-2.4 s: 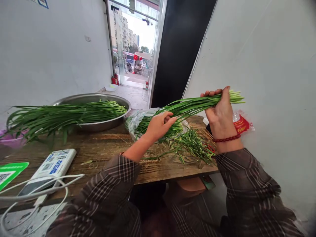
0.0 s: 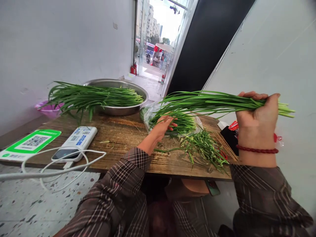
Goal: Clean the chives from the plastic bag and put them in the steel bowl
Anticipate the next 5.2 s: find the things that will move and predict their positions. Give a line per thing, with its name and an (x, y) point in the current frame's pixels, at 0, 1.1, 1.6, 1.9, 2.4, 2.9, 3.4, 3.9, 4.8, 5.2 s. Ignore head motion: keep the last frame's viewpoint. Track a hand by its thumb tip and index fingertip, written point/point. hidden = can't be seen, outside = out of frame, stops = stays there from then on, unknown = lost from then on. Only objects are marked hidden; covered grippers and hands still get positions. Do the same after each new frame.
large bunch of green chives: (225, 103) (228, 104) (224, 111) (227, 112) (223, 116) (214, 116) (233, 121) (231, 125) (241, 135) (223, 129)
left hand: (175, 117)/(174, 117) (178, 126)/(178, 125) unknown
right hand: (280, 91)/(268, 101) (287, 96)/(269, 103) (278, 99)/(267, 106) (285, 102)/(281, 110) (275, 103)/(271, 110) (270, 94)/(258, 102) (310, 100)/(299, 109) (304, 101)/(295, 110) outside/(299, 107) (290, 88)/(269, 106)

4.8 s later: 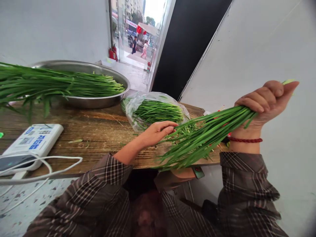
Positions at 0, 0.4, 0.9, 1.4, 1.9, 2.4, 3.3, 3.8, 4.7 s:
large bunch of green chives: (225, 125) (209, 121) (191, 118) (193, 120) (110, 73) (70, 82) hidden hidden hidden
left hand: (175, 129)/(179, 127) (156, 124)/(153, 128) (203, 112)/(199, 104) (208, 127)/(198, 129) (139, 77)/(138, 72) (103, 86)/(95, 69) (123, 108)/(125, 106) (144, 146)/(146, 136) (155, 117)/(156, 115)
right hand: (310, 80)/(277, 96) (274, 76)/(252, 96) (216, 81)/(208, 95) (220, 96)/(211, 104) (187, 134)/(185, 132) (183, 144)/(182, 142) (184, 144)/(183, 142) (184, 142)/(182, 140) (179, 105)/(176, 104)

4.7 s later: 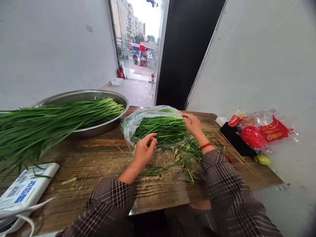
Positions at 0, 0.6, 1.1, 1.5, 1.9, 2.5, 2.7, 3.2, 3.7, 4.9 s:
small bunch of chive stalks: hidden (161, 133) (162, 139) (161, 142) (162, 141) (169, 135) (169, 140) (167, 145) (164, 148) (161, 146)
left hand: (156, 140)/(158, 136) (155, 140)/(157, 136) (160, 144)/(161, 137) (161, 142)/(161, 142) (161, 142)/(161, 141) (173, 136)/(174, 129) (180, 140)/(179, 140) (175, 143)/(174, 147) (172, 146)/(172, 147) (170, 143)/(170, 144)
right hand: (184, 118)/(181, 117) (179, 138)/(177, 136) (180, 143)/(178, 139) (182, 141)/(180, 139) (179, 142)/(178, 144) (190, 136)/(186, 139) (192, 136)/(188, 138) (181, 141)/(180, 126) (177, 144)/(180, 126) (186, 143)/(185, 144)

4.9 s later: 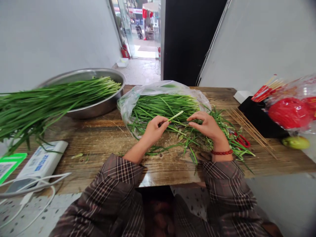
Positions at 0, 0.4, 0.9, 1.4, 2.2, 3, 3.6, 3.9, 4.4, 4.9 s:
small bunch of chive stalks: (159, 126) (161, 128) (163, 128) (163, 128) (164, 131) (158, 124) (160, 123) stops
left hand: (168, 123)/(169, 124) (171, 125)/(171, 127) (173, 126)/(173, 129) (171, 126)/(170, 130) (174, 126)/(171, 135) (168, 122)/(166, 126) (166, 122)/(172, 114) (168, 122)/(169, 123) (165, 122)/(166, 125) (167, 124)/(167, 127)
right hand: (188, 123)/(188, 123) (185, 118)/(183, 112) (177, 125)/(178, 109) (187, 119)/(187, 108) (178, 123)/(179, 126) (193, 112)/(189, 119) (179, 122)/(177, 121) (176, 123)/(176, 120) (190, 119)/(188, 117) (178, 123)/(178, 120)

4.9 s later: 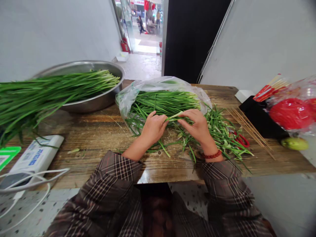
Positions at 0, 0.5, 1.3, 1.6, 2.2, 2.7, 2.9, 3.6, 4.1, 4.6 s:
small bunch of chive stalks: (160, 122) (160, 121) (161, 122) (158, 121) (155, 117) (158, 120) (157, 119) (136, 107) (163, 122) (158, 120)
left hand: (167, 121)/(166, 125) (167, 120)/(164, 125) (167, 121)/(165, 127) (164, 117)/(162, 123) (163, 114)/(160, 120) (166, 119)/(163, 125) (164, 116)/(163, 121) (142, 100)/(148, 103) (171, 120)/(168, 127) (165, 118)/(159, 125)
right hand: (178, 121)/(178, 118) (189, 111)/(186, 114) (178, 116)/(178, 119) (195, 109)/(192, 117) (170, 135)/(168, 136) (185, 113)/(184, 115) (191, 110)/(188, 117) (183, 114)/(181, 115) (176, 120)/(179, 110) (192, 118)/(189, 120)

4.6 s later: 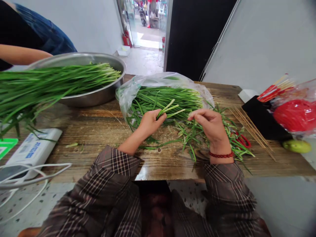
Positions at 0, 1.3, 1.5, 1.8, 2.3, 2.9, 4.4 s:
small bunch of chive stalks: (158, 117) (162, 119) (164, 118) (156, 112) (154, 112) (152, 112) (164, 118)
left hand: (166, 115)/(159, 122) (168, 119)/(168, 117) (169, 119)/(169, 118) (162, 112)/(162, 113) (161, 110)/(162, 108) (161, 107)/(164, 105) (170, 119)/(166, 125)
right hand: (194, 116)/(191, 118) (190, 112)/(191, 106) (180, 118)/(180, 108) (192, 113)/(189, 113) (192, 115)/(191, 116) (192, 114)/(190, 111) (179, 119)/(181, 109)

